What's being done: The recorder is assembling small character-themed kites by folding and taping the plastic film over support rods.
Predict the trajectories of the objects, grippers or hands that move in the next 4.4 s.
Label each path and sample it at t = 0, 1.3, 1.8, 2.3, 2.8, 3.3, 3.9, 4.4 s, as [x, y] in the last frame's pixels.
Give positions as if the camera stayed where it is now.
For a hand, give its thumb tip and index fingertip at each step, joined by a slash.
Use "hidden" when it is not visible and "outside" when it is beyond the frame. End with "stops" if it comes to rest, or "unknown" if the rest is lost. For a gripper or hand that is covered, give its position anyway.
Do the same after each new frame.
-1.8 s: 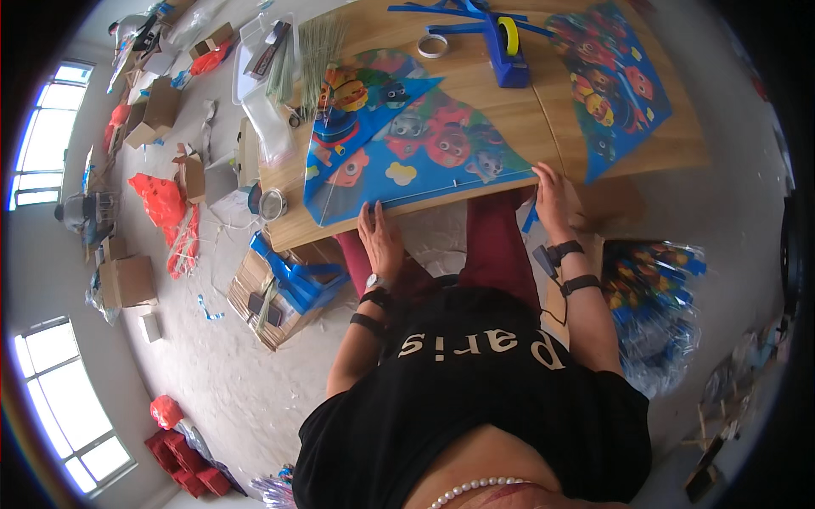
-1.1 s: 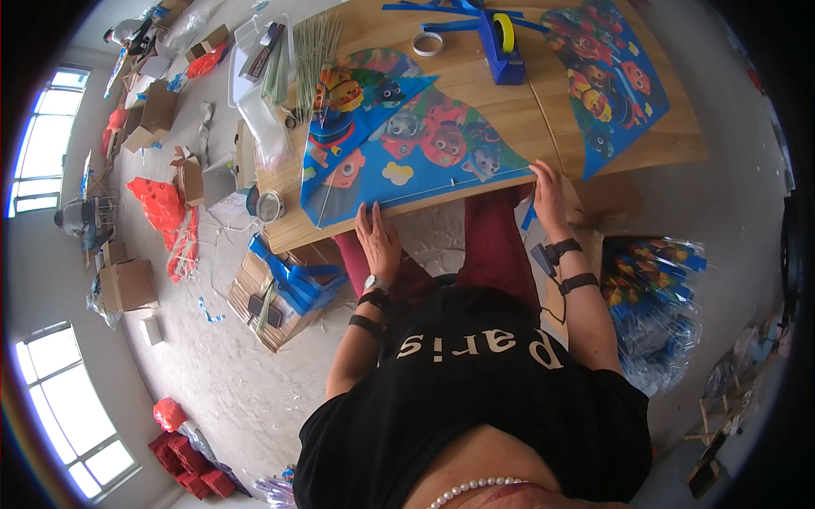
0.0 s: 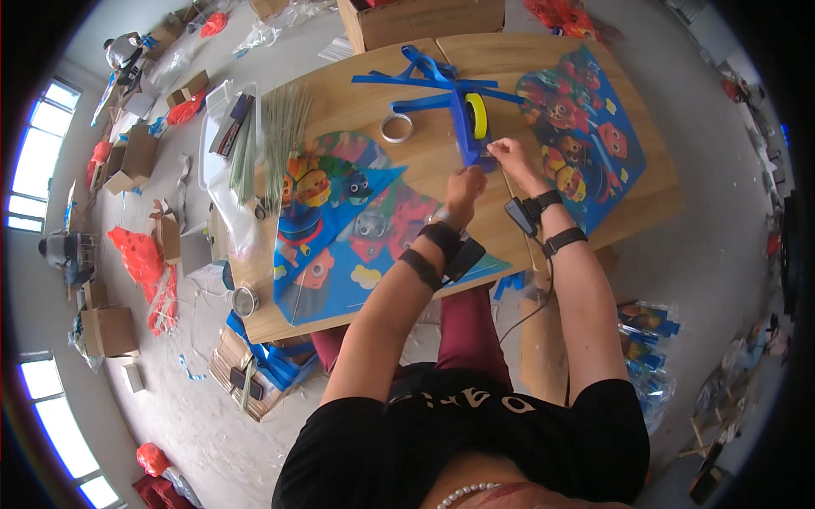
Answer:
long clear tape strip: [486, 158] [498, 254] [492, 258] [429, 298] [424, 302] [427, 295] [424, 287] [423, 286]
left hand: [480, 166]/[486, 170] [484, 157]/[483, 165] [443, 167]/[441, 170] [332, 294]/[331, 292] [334, 312]/[336, 309] [334, 307]/[336, 307] [342, 303]/[334, 304] [341, 303]/[333, 305]
right hand: [490, 146]/[492, 149] [505, 339]/[504, 337] [520, 326]/[522, 327] [508, 300]/[509, 296] [511, 292]/[510, 291] [515, 266]/[512, 265] [508, 257]/[516, 243] [508, 256]/[513, 247]

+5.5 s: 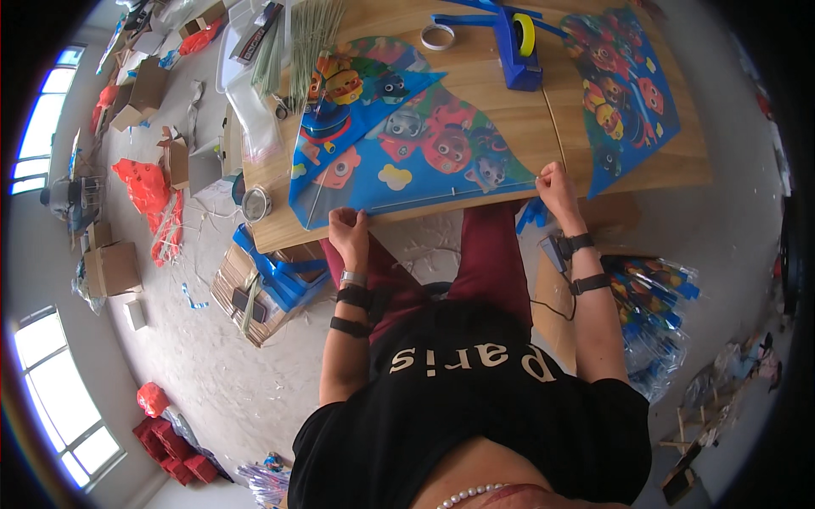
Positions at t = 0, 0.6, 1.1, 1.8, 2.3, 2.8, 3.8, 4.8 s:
left hand: [362, 210]/[351, 212] [362, 211]/[351, 211] [362, 212]/[350, 212] [368, 210]/[354, 207] [365, 211]/[354, 206] [398, 237]/[387, 202] [396, 240]/[386, 204] [391, 239]/[385, 203]

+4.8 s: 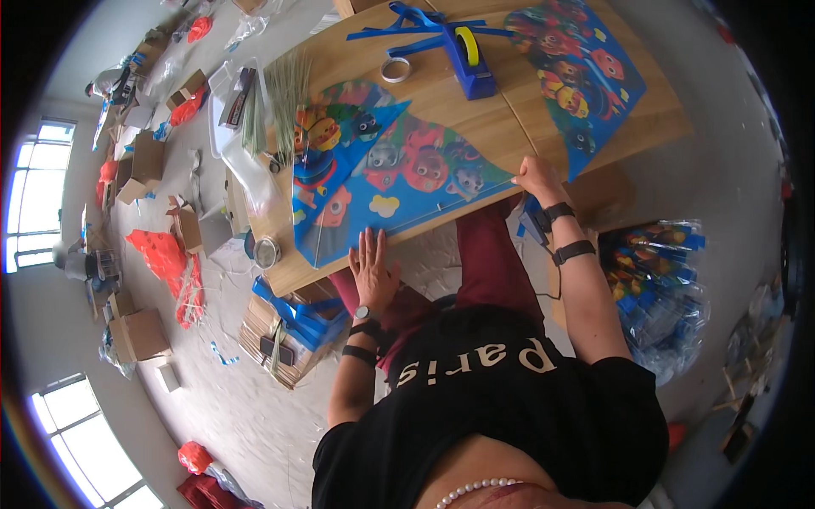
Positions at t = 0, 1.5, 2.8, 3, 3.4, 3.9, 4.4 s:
left hand: [395, 263]/[382, 232] [434, 244]/[438, 215] [393, 254]/[372, 228] [400, 253]/[379, 224] [540, 216]/[550, 183] [564, 237]/[576, 204] [451, 251]/[451, 232]
right hand: [515, 179]/[526, 174] [462, 223]/[446, 211] [511, 118]/[508, 111] [508, 85]/[508, 84] [488, 79]/[493, 81] [503, 78]/[505, 77] [484, 72]/[486, 76]

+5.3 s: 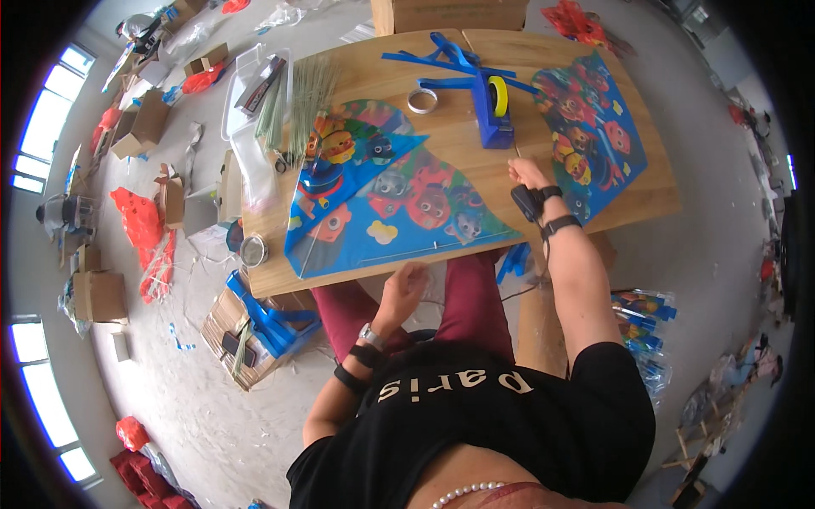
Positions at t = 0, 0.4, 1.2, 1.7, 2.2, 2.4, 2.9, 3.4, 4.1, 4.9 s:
short clear tape piece: [507, 164] [437, 235] [427, 248] [427, 248] [421, 251] [420, 251] [420, 251] hidden hidden hidden
left hand: [414, 286]/[415, 275] [413, 281]/[418, 263] [410, 283]/[417, 262] [416, 284]/[429, 257] [416, 286]/[428, 257] [415, 285]/[428, 257] [418, 286]/[430, 257] [386, 275]/[387, 255] [355, 260]/[341, 241] [355, 260]/[344, 242]
right hand: [504, 169]/[507, 173] [448, 227]/[442, 234] [436, 242]/[428, 251] [435, 242]/[431, 245] [425, 243]/[433, 238] [422, 245]/[429, 242] [420, 248]/[430, 235] [451, 218]/[449, 215] [482, 131]/[482, 134] [487, 129]/[487, 132]

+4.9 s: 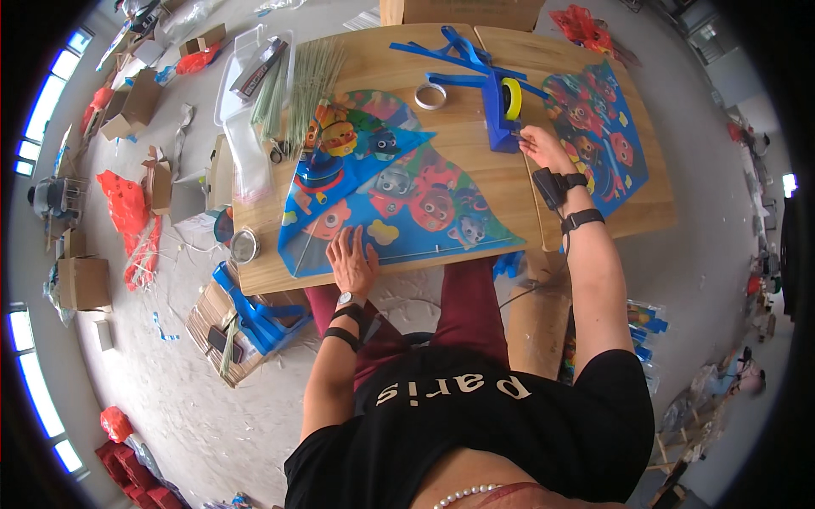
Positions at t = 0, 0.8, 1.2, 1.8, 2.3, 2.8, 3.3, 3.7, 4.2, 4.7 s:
short clear tape piece: [516, 134] [503, 177] [460, 229] [431, 248] [430, 247] [431, 249] [434, 246] [427, 246] hidden hidden
left hand: [367, 247]/[358, 227] [369, 246]/[360, 226] [370, 250]/[367, 229] [410, 286]/[416, 261] [410, 286]/[418, 259] [414, 283]/[424, 257] [414, 282]/[429, 257] [415, 282]/[430, 256] [388, 259]/[394, 238] [315, 206]/[316, 181]
right hand: [522, 128]/[520, 131] [510, 168]/[511, 175] [476, 217]/[467, 221] [441, 244]/[432, 249] [439, 243]/[430, 247] [438, 245]/[430, 247] [438, 238]/[439, 230] [423, 242]/[436, 233] [436, 240]/[444, 234] [441, 262]/[449, 241]

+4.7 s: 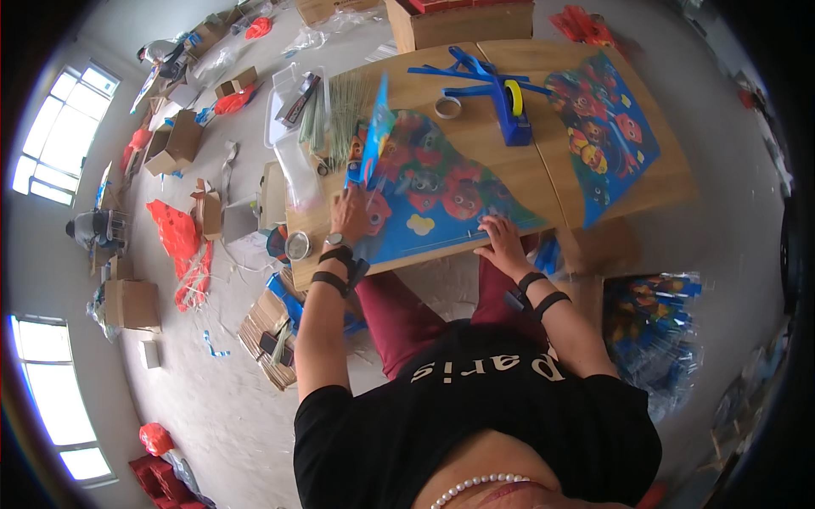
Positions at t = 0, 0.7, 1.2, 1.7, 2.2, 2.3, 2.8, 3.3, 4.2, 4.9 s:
blue cartoon-print kite: [420, 185] [417, 178] [431, 191] [444, 177] [454, 165] [452, 167] [416, 189] [405, 190] stops
left hand: [359, 208]/[358, 187] [270, 175]/[269, 170] [323, 156]/[315, 163] [349, 174]/[349, 165] [423, 209]/[418, 183] [440, 227]/[435, 199] [414, 256]/[404, 228] [390, 298]/[375, 272] [385, 304]/[370, 283] [319, 264]/[301, 252]
right hand: [476, 250]/[480, 228] [534, 201]/[536, 199] [559, 117]/[561, 112] [557, 95]/[550, 88] [526, 78]/[525, 76] [517, 85]/[516, 84] [459, 162]/[460, 169] [468, 196]/[473, 193] [507, 204]/[515, 193] [506, 205]/[513, 200]

